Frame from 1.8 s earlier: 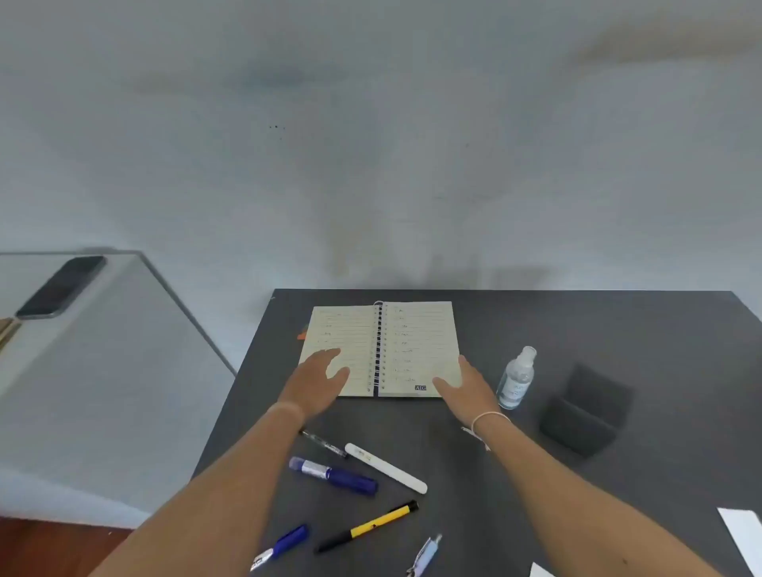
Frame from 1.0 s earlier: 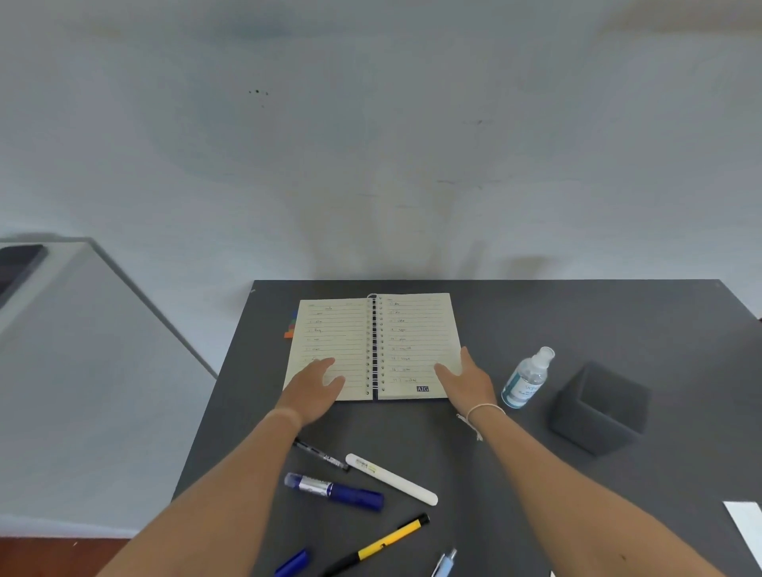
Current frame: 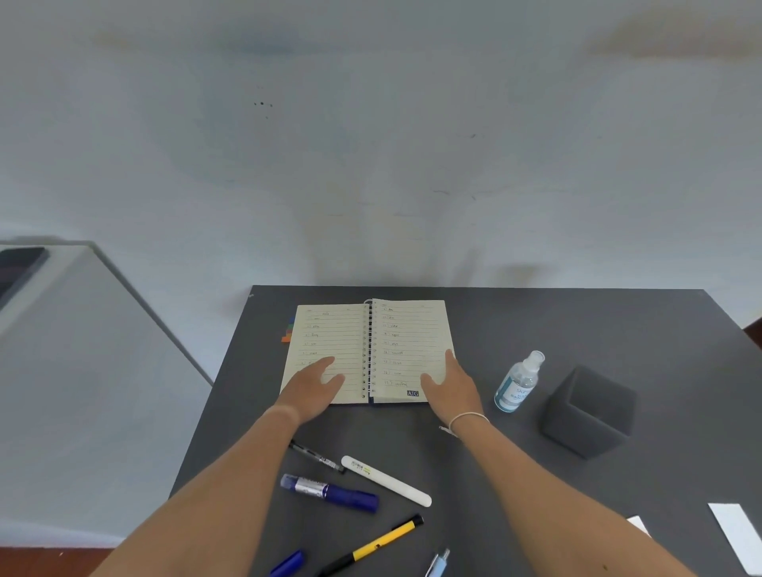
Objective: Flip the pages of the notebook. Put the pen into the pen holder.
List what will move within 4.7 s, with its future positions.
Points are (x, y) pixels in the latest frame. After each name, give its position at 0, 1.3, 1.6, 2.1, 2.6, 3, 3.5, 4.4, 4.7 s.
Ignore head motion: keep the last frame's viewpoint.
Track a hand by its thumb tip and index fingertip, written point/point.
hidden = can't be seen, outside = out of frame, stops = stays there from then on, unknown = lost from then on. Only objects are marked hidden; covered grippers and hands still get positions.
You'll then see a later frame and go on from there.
thin clear and black pen: (317, 458) (317, 458) (317, 458) (317, 458) (317, 458) (317, 458) (317, 458) (233, 462) (218, 510)
white and green highlighter: (387, 481) (387, 481) (387, 481) (387, 481) (387, 481) (387, 481) (387, 481) (328, 457) (305, 478)
thick blue and silver pen: (330, 493) (330, 493) (330, 493) (330, 493) (330, 493) (330, 493) (330, 493) (330, 493) (308, 486)
left hand: (342, 375)/(334, 356) (343, 310)/(326, 282) (316, 346)/(320, 313) (346, 385)/(349, 357) (347, 398)/(346, 368) (335, 407)/(332, 376) (304, 440)/(310, 418) (209, 472)/(215, 477) (198, 530)/(190, 549)
right hand: (424, 374)/(443, 352) (397, 323)/(379, 336) (407, 338)/(409, 356) (404, 367)/(408, 354) (408, 388)/(414, 370) (412, 393)/(418, 374) (394, 424)/(396, 409) (334, 465)/(336, 468) (305, 496)/(310, 475)

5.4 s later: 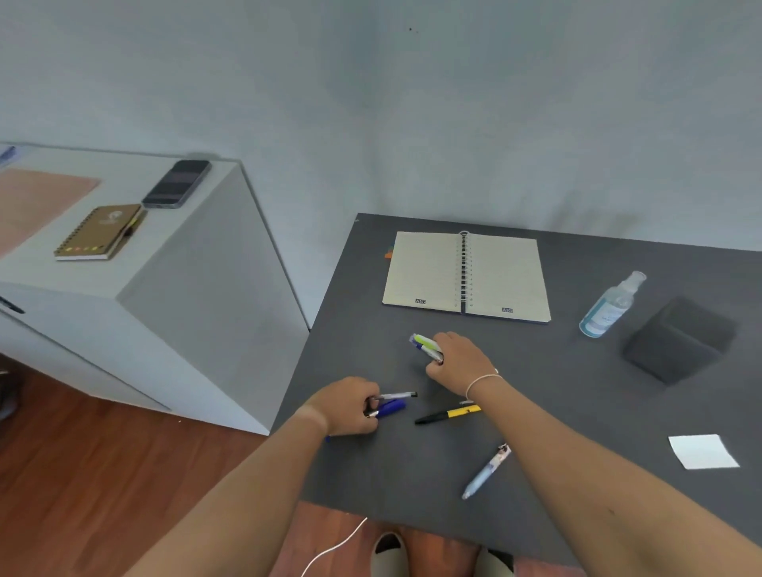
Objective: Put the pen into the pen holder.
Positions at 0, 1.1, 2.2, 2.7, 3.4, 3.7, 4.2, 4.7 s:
thin clear and black pen: (392, 396) (690, 231) hidden (671, 314) stops
white and green highlighter: (431, 345) outside (727, 339) (734, 333) stops
thick blue and silver pen: (431, 353) outside (712, 334) (726, 321) stops
blue-capped white marker: (381, 412) (649, 253) (668, 307) (683, 301) stops
yellow and black pen: (454, 413) (454, 413) (454, 413) (454, 413) (454, 413) (454, 413) (473, 411) (474, 408)
light blue patterned pen: (487, 471) (487, 471) (487, 471) (487, 471) (487, 471) (487, 471) (485, 460) (488, 444)
left hand: (373, 421)/(370, 410) (684, 261)/(687, 253) (685, 293)/(688, 282) (693, 287)/(691, 266) (542, 339)/(545, 317) (463, 380)/(467, 357) (458, 425)/(466, 404) (453, 417)/(461, 412)
right hand: (433, 362)/(437, 354) outside (746, 305)/(754, 288) outside (621, 367)/(604, 342) (538, 421)/(517, 402) (525, 454)/(506, 425) (530, 444)/(521, 434)

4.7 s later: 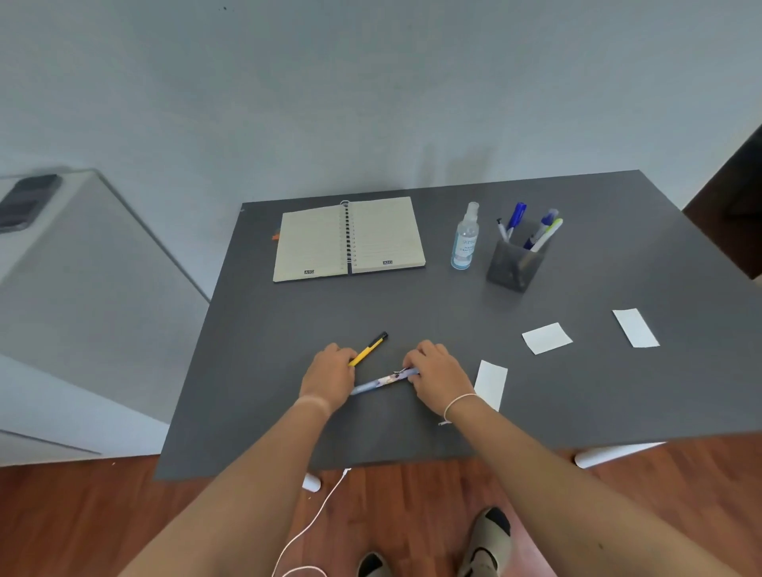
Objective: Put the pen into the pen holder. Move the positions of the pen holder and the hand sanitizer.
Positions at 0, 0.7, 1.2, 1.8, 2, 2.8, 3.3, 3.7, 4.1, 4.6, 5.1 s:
thin clear and black pen: (502, 232) (502, 232) (502, 232) (502, 232) (502, 232) (502, 232) (519, 209) (526, 167) (518, 163) (521, 154) (521, 154)
white and green highlighter: (547, 236) (547, 236) (547, 236) (547, 236) (547, 236) (547, 236) (560, 196) (559, 152) (547, 150) stops
thick blue and silver pen: (541, 228) (541, 228) (541, 228) (541, 228) (541, 228) (541, 228) (531, 203) (536, 161) (526, 158) (527, 150) (527, 150)
blue-capped white marker: (514, 220) (514, 220) (514, 220) (514, 220) (514, 220) (514, 220) (532, 190) (538, 149) (528, 146) stops
yellow and black pen: (364, 352) (480, 203) (535, 202) (517, 235) (513, 238) (513, 238) (535, 211) (541, 167) (532, 162) (534, 152) (534, 152)
light blue patterned pen: (385, 381) (527, 224) (554, 225) hidden hidden (537, 254) (562, 214) (567, 164) (555, 159) (557, 150) (557, 150)
black mesh pen holder: (517, 258) (517, 258) (517, 258) (517, 258) (517, 258) (518, 260) (534, 232) (539, 179) (531, 175) stops
left hand: (345, 364)/(355, 360) (483, 218)/(478, 210) (536, 212)/(541, 207) (517, 233)/(512, 226) (499, 243)/(495, 235) (502, 264)/(503, 245) (527, 235)/(520, 218) (532, 189)/(527, 178) (522, 182)/(521, 176) (519, 179)/(516, 172) (524, 185)/(509, 175)
right hand: (412, 368)/(407, 363) (558, 195)/(570, 182) (584, 191)/(586, 185) (553, 232)/(556, 223) (553, 243)/(561, 234) (531, 270)/(548, 246) (554, 234)/(557, 211) (558, 186)/(556, 167) (547, 179)/(547, 161) (545, 176)/(545, 159) (552, 185)/(556, 170)

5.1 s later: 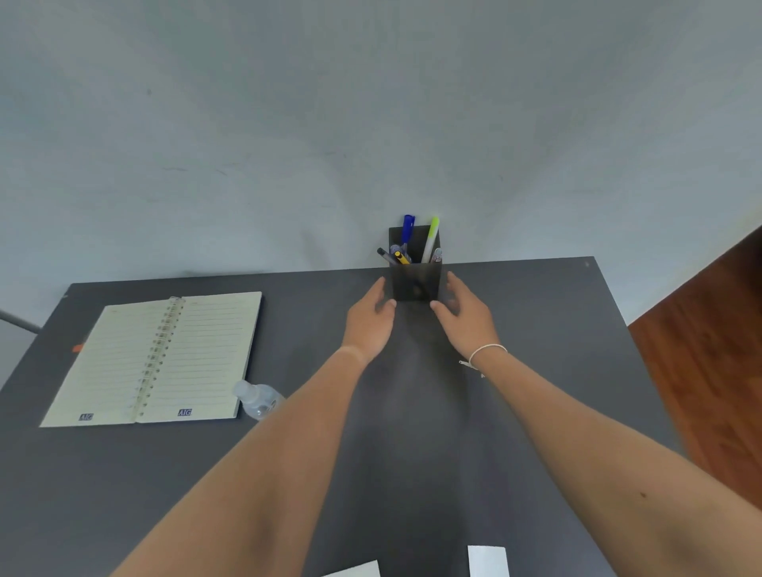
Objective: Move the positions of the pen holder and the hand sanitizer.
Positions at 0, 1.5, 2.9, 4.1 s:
hand sanitizer bottle: (260, 400) (257, 411) (476, 278) (469, 258)
left hand: (391, 300)/(381, 276) (209, 468)/(228, 438) (399, 380)/(400, 355) (404, 379)/(403, 353)
right hand: (433, 301)/(449, 272) (258, 425)/(250, 399) (474, 281)/(482, 266) (467, 266)/(471, 249)

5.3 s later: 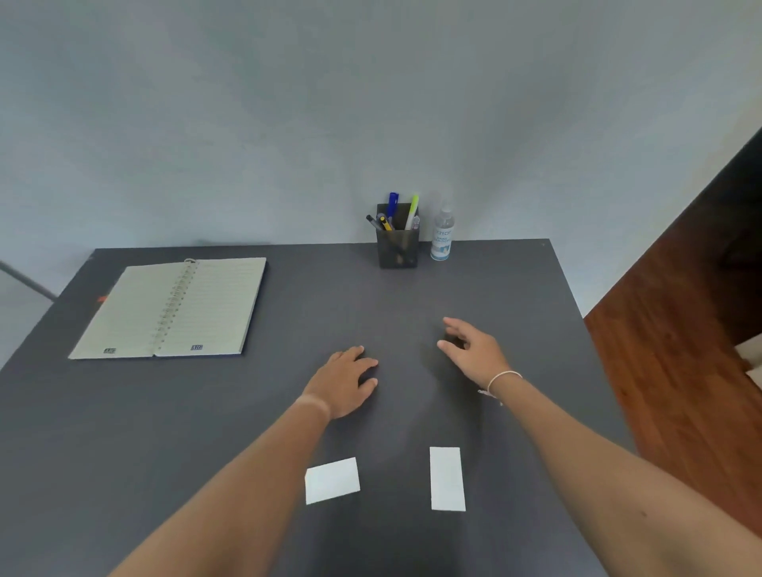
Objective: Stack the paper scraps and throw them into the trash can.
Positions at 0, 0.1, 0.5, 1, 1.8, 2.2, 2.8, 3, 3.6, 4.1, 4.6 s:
white paper scrap: (239, 545) (239, 545) (239, 545) (239, 545) (245, 515) (250, 495) (277, 480) (286, 488) (355, 467) (382, 470) (382, 480)
white paper scrap: (332, 479) (332, 479) (332, 479) (332, 479) (325, 482) (325, 477) (300, 487) (314, 491) (360, 466) (383, 469) (384, 479)
left hand: (374, 377)/(375, 358) (368, 388)/(369, 370) (317, 426)/(324, 401) (247, 515)/(257, 475) (234, 540)/(247, 503) (232, 496)/(243, 495) (258, 480)/(271, 466) (269, 491)/(284, 475) (341, 468)/(347, 460) (363, 470)/(372, 461) (365, 480)/(375, 474)
right hand: (437, 347)/(441, 322) (432, 361)/(435, 336) (409, 407)/(411, 377) (349, 500)/(354, 456) (328, 497)/(332, 477) (334, 481)/(326, 487) (310, 494)/(303, 503) (323, 501)/(318, 500) (377, 473)/(379, 478) (451, 486)/(448, 442) (432, 528)/(438, 458)

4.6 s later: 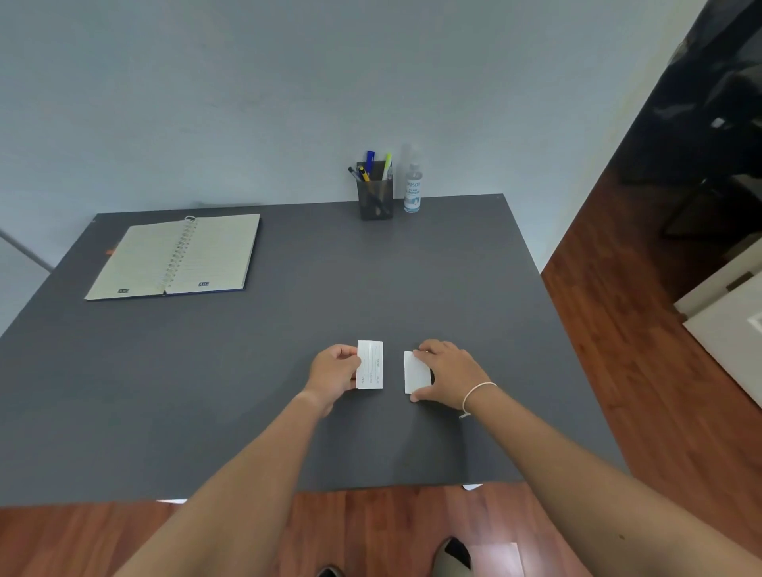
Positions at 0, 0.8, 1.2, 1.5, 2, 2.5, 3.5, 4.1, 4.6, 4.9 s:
white paper scrap: (417, 372) (413, 381) (394, 357) (388, 358) (380, 366) (381, 377) (382, 365) (379, 366) (370, 375) (370, 376)
right hand: (409, 393)/(413, 349) (432, 360)/(422, 363) (417, 349)/(409, 350) (413, 348)/(403, 347) (410, 351)/(392, 347) (401, 356)/(387, 355) (401, 340)/(381, 324) (397, 346)/(377, 333) (394, 351)/(372, 341) (392, 353)/(374, 342)

